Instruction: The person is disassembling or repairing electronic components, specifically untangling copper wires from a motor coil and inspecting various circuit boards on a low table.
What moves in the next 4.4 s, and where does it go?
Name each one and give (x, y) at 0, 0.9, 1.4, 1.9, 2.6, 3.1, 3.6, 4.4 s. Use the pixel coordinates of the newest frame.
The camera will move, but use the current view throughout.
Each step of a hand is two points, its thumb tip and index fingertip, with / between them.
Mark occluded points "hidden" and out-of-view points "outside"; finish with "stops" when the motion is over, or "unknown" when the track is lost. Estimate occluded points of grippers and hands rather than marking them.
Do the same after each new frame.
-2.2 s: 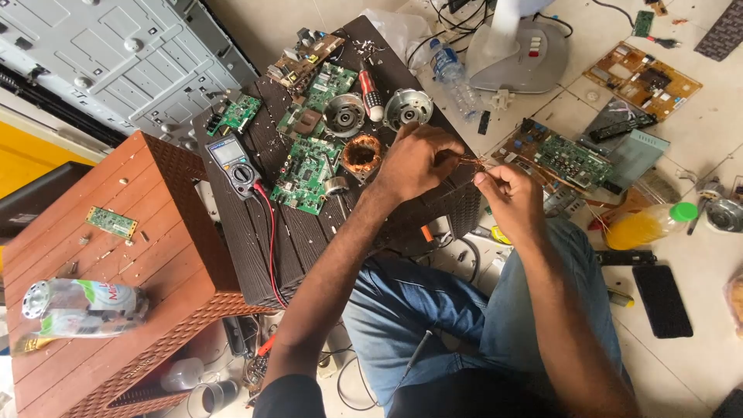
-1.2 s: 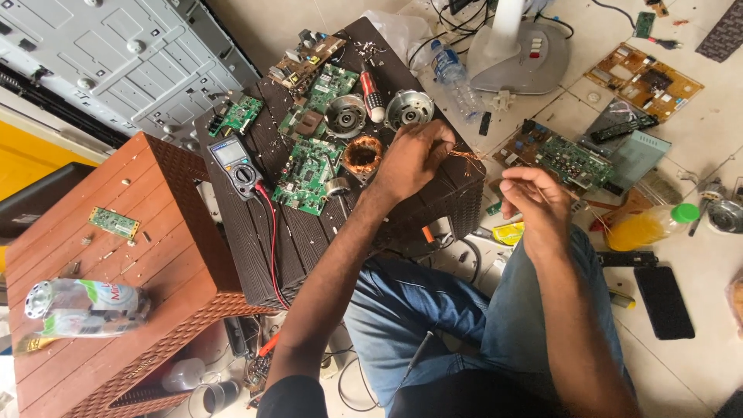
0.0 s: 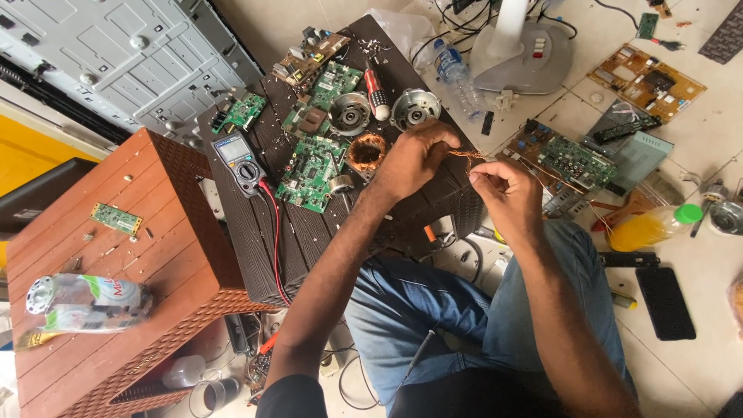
motor stator coil with loose copper wire: (459, 153) (457, 163) (444, 162) (430, 158) (446, 167) (453, 167) (448, 180) (424, 171)
left hand: (445, 147)/(458, 145) (444, 160)/(448, 155) (443, 141)/(444, 138) (429, 126)/(435, 124) (439, 142)/(441, 141) (451, 168)/(454, 147) (466, 190)/(448, 167) (417, 205)/(417, 188)
right hand: (473, 180)/(473, 175) (558, 125)/(545, 118) (450, 178)/(454, 172) (449, 178)/(451, 169) (459, 149)/(455, 147) (483, 127)/(478, 125) (473, 141)/(466, 138) (500, 131)/(488, 133)

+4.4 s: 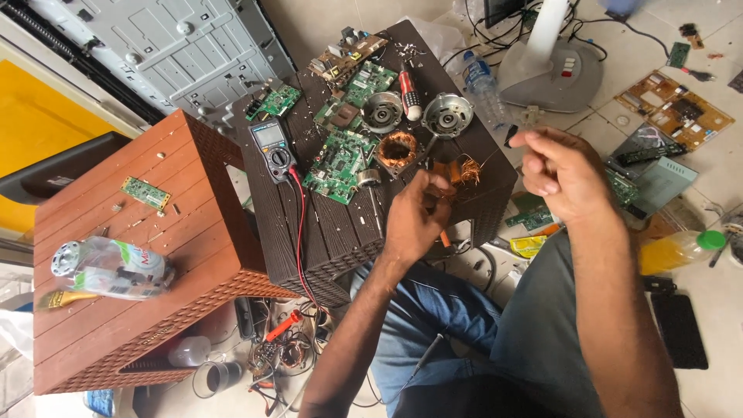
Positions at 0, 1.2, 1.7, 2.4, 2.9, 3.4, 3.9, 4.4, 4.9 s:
motor stator coil with loose copper wire: (453, 173) (454, 174) (455, 172) (454, 173) (455, 176) (458, 178) (457, 178) (461, 178) (470, 182)
left hand: (442, 206)/(444, 189) (449, 194)/(453, 178) (453, 201)/(456, 186) (461, 214)/(467, 196) (469, 221)/(476, 209) (474, 225)/(479, 216) (468, 223)/(472, 197) (474, 229)/(479, 206) (452, 185)/(460, 179)
right hand: (533, 140)/(521, 140) (482, 164)/(483, 155) (484, 180)/(486, 172) (491, 205)/(492, 202) (490, 203)/(491, 197) (489, 198)/(494, 192) (498, 219)/(500, 214) (489, 204)/(492, 201) (485, 201)/(488, 199)

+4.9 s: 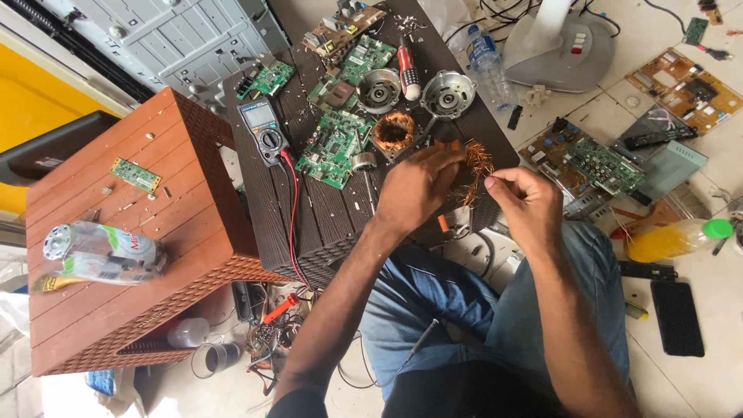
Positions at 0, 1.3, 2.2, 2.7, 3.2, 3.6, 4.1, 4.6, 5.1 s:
left hand: (452, 166)/(460, 159) (472, 150)/(470, 153) (466, 133)/(467, 130) (456, 138)/(459, 130) (464, 145)/(467, 135) (464, 146)/(473, 136) stops
right hand: (487, 183)/(490, 180) (485, 178)/(486, 174) (486, 179)/(485, 175) (489, 177)/(488, 174) (487, 173)/(487, 172) (476, 173)/(482, 172) (492, 175)/(495, 172) (495, 170)/(491, 161) (489, 165)/(487, 162)

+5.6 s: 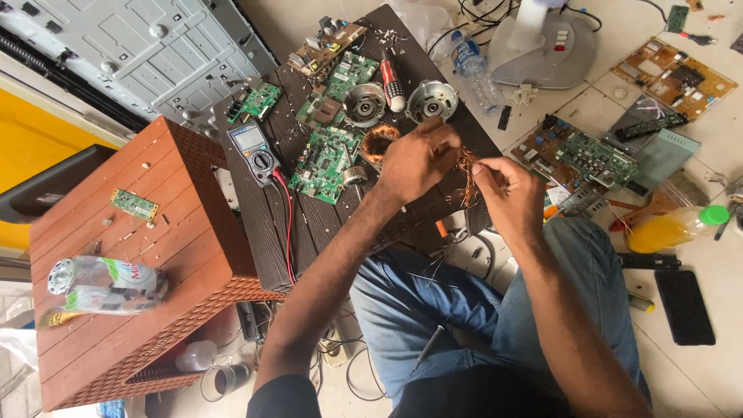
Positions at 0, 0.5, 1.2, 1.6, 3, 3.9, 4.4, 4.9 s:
motor stator coil with loose copper wire: (464, 166) (461, 165) (454, 177) (457, 180) (463, 165) (438, 171) (432, 202) (428, 215)
left hand: (453, 155)/(455, 149) (458, 150)/(457, 142) (454, 152)/(452, 148) (455, 156)/(453, 151) (450, 154)/(448, 138) (434, 182)/(428, 175) (404, 205)/(410, 202) (412, 194)/(439, 206)
right hand: (481, 170)/(475, 166) (465, 163)/(470, 155) (460, 158)/(464, 152) (463, 153)/(464, 149) (640, 147)/(627, 151) outside (657, 172)/(650, 179) (508, 237)/(501, 225)

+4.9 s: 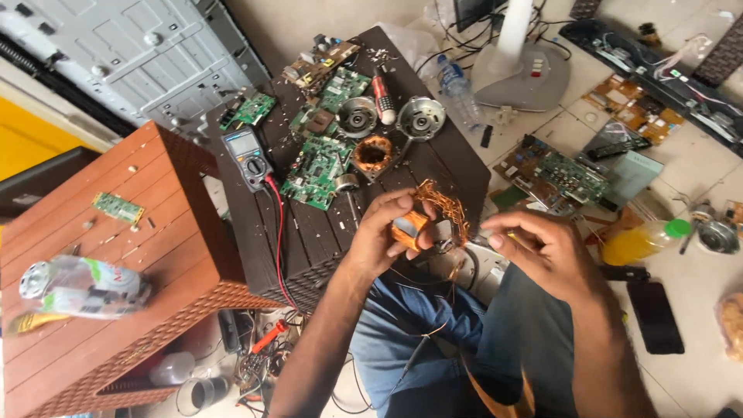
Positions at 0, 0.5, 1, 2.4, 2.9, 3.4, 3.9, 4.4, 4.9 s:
motor stator coil with loose copper wire: (420, 221) (429, 227) (420, 231) (432, 233) (441, 239) (438, 240) (433, 241) (432, 245) (414, 271)
left hand: (406, 200)/(430, 212) (421, 223)/(434, 190) (412, 218)/(430, 195) (426, 221)/(431, 199) (437, 234)/(436, 221) (436, 243)/(438, 230) (430, 247)/(430, 232) (420, 249)/(423, 236) (418, 269)/(424, 258)
right hand: (495, 242)/(488, 231) (499, 247)/(491, 228) (483, 212)/(483, 195) (447, 226)/(449, 231) (452, 245)/(456, 230) (464, 233)/(455, 221) (483, 231)/(479, 226) (498, 207)/(497, 184) (613, 150)/(614, 133)

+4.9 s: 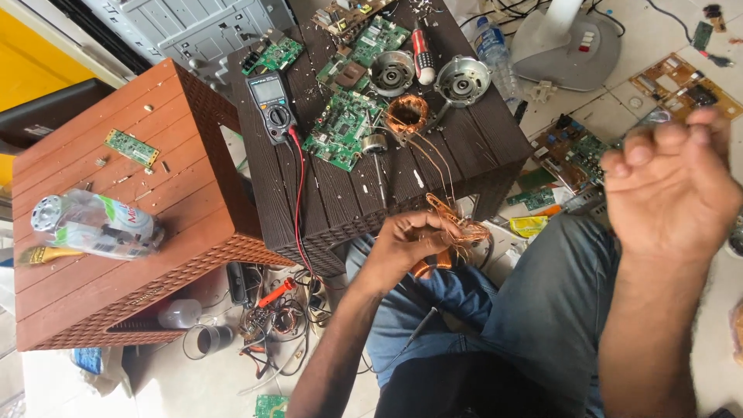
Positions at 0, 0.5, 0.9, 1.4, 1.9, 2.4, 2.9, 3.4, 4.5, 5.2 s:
motor stator coil with loose copper wire: (443, 246) (460, 268) (438, 251) (428, 243) (423, 239) (423, 240) (426, 241) (429, 239) (425, 222) (417, 220)
left hand: (447, 245)/(456, 234) (459, 269)/(470, 261) (436, 250)/(443, 238) (427, 240)/(433, 235) (417, 236)/(423, 226) (415, 232)/(423, 227) (423, 233)/(429, 229) (425, 233)/(430, 226) (412, 212)/(417, 212) (397, 210)/(404, 208)
right hand: (696, 139)/(704, 117) (734, 77)/(739, 56) (646, 162)/(654, 137) (491, 226)/(480, 201) (499, 224)/(502, 217) (495, 238)/(486, 217) (481, 225)/(476, 213) (479, 218)/(475, 209) (445, 218)/(450, 215) (443, 227)/(452, 219)

